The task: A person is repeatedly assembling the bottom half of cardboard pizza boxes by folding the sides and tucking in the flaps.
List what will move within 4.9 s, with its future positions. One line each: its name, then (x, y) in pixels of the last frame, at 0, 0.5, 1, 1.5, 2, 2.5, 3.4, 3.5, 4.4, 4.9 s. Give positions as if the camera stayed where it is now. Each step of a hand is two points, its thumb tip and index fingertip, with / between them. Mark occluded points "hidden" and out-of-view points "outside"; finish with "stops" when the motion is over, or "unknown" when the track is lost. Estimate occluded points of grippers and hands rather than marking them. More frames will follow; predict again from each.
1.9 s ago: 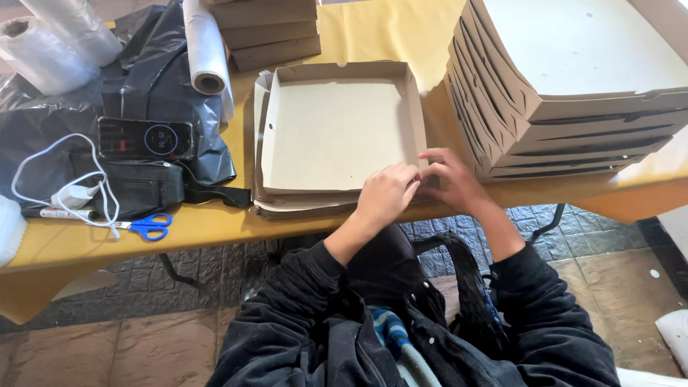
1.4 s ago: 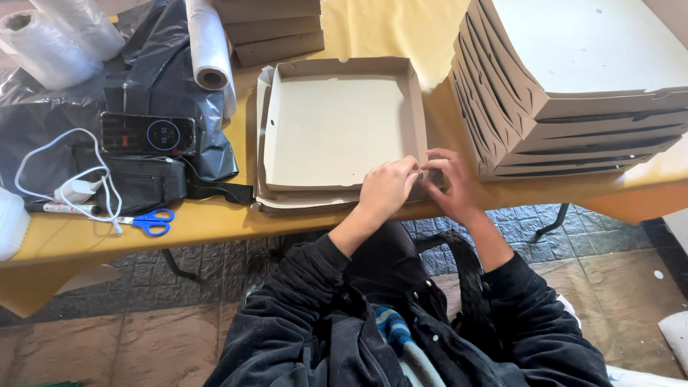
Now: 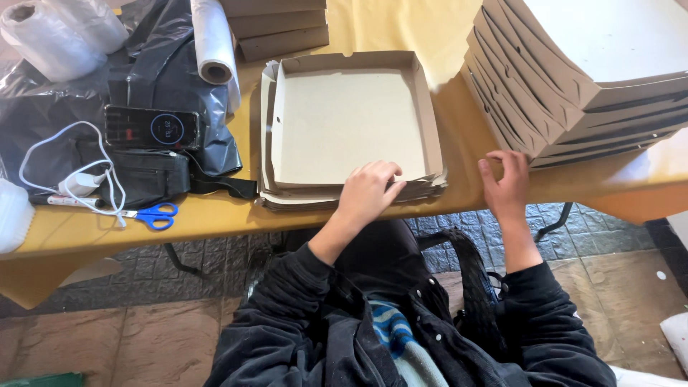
brown cardboard pizza box tray: (355, 123) (353, 121) (349, 122) (354, 122) (349, 132) (371, 144) (378, 136) (373, 132) (355, 122) (349, 125)
left hand: (402, 184)/(400, 175) (275, 171)/(287, 171) (273, 172)/(281, 181) (288, 169)/(295, 167) (261, 149)/(276, 143) (274, 157)/(265, 144) (369, 228)/(372, 217) (383, 226)/(386, 214) (424, 179)/(432, 177) (422, 180)/(425, 173)
right hand: (483, 158)/(489, 157) (467, 153)/(471, 149) (324, 193)/(322, 177) (302, 190)/(296, 186) (325, 202)/(314, 204) (450, 186)/(438, 200) (490, 125)/(492, 122) (477, 130)/(484, 122) (422, 157)/(433, 122) (430, 154)/(427, 126)

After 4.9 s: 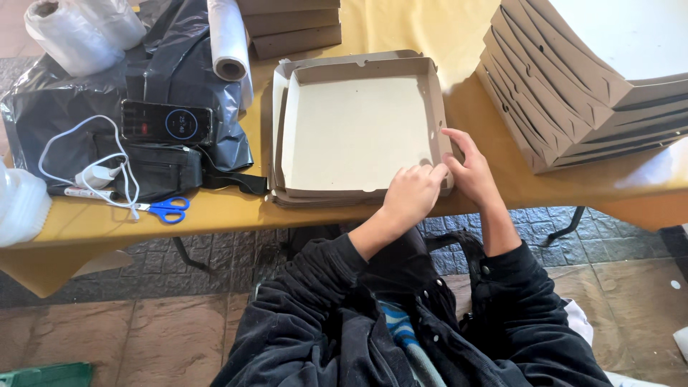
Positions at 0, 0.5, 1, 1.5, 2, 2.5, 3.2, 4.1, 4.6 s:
left hand: (436, 183)/(440, 176) (405, 182)/(399, 177) (278, 169)/(291, 170) (298, 172)/(294, 177) (301, 169)/(295, 171) (298, 170)/(289, 170) (324, 189)/(299, 167) (314, 187)/(299, 162) (319, 183)/(311, 168)
right hand: (446, 157)/(443, 129) (442, 148)/(446, 123) (424, 134)/(423, 122) (304, 204)/(302, 187) (309, 193)/(301, 187) (323, 210)/(319, 197) (422, 175)/(428, 157) (422, 182)/(421, 163) (503, 146)/(512, 129)

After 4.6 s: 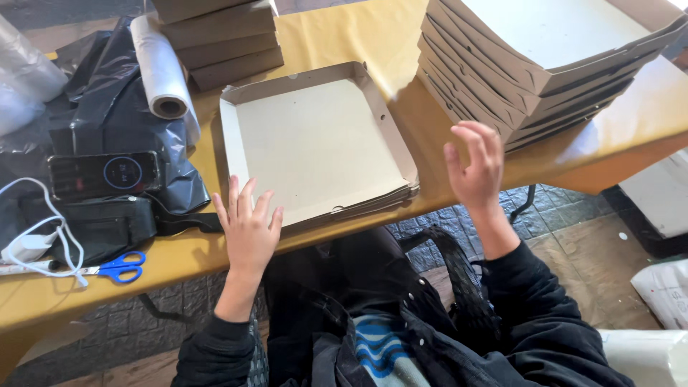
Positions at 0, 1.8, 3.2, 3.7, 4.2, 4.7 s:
brown cardboard pizza box tray: (559, 27) hidden (314, 145) (316, 143) (312, 142) (309, 141)
left hand: (281, 208)/(270, 194) (412, 240)/(415, 219) (395, 188)/(399, 163) (396, 180)/(399, 159) (328, 187)/(331, 177) (247, 196)/(259, 201)

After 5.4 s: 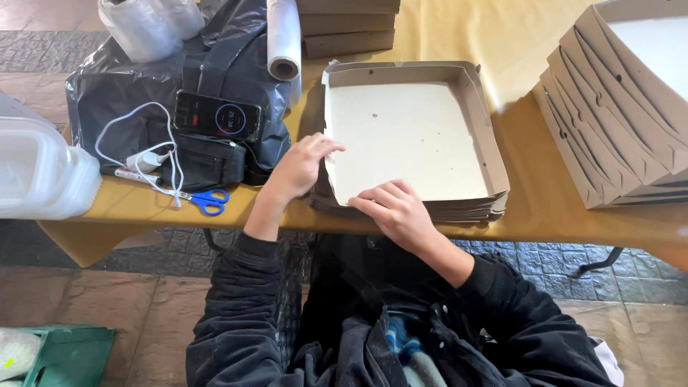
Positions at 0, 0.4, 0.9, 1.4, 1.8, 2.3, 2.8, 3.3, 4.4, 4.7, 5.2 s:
brown cardboard pizza box tray: (409, 137) (428, 151) (450, 146) (427, 140) (422, 145) (413, 134) (412, 117) (415, 118) (405, 134) stops
left hand: (322, 152)/(344, 151) (306, 146)/(331, 148) (333, 175)/(338, 178) (363, 212)/(363, 209) (415, 246)/(415, 240) (457, 218)/(472, 218) (467, 188)/(472, 186) (471, 188)/(469, 179) (354, 191)/(357, 191) (324, 180)/(331, 185) (339, 176)/(341, 177)
right hand: (364, 203)/(356, 203) (426, 229)/(418, 232) (540, 216)/(526, 219) (547, 168)/(547, 149) (539, 161)/(552, 150) (485, 181)/(493, 168) (480, 184)/(492, 166) (487, 185)/(489, 168) (486, 181)/(481, 168) (392, 207)/(385, 193) (342, 205)/(334, 196)

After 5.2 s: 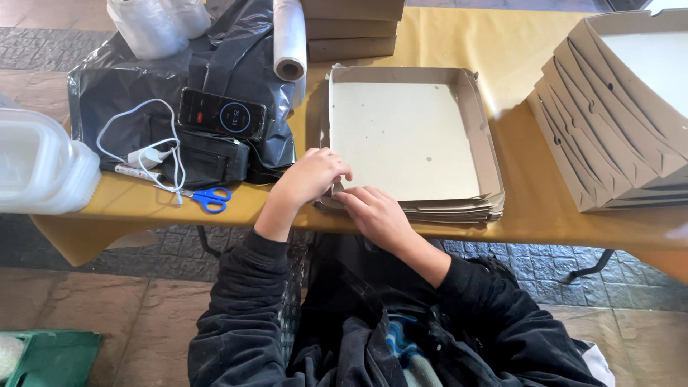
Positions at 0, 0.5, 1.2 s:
left hand: (342, 178)/(344, 179) (368, 185)/(352, 174) (376, 197)/(357, 167)
right hand: (346, 206)/(338, 197) (393, 189)/(387, 179) (455, 197)/(459, 177)

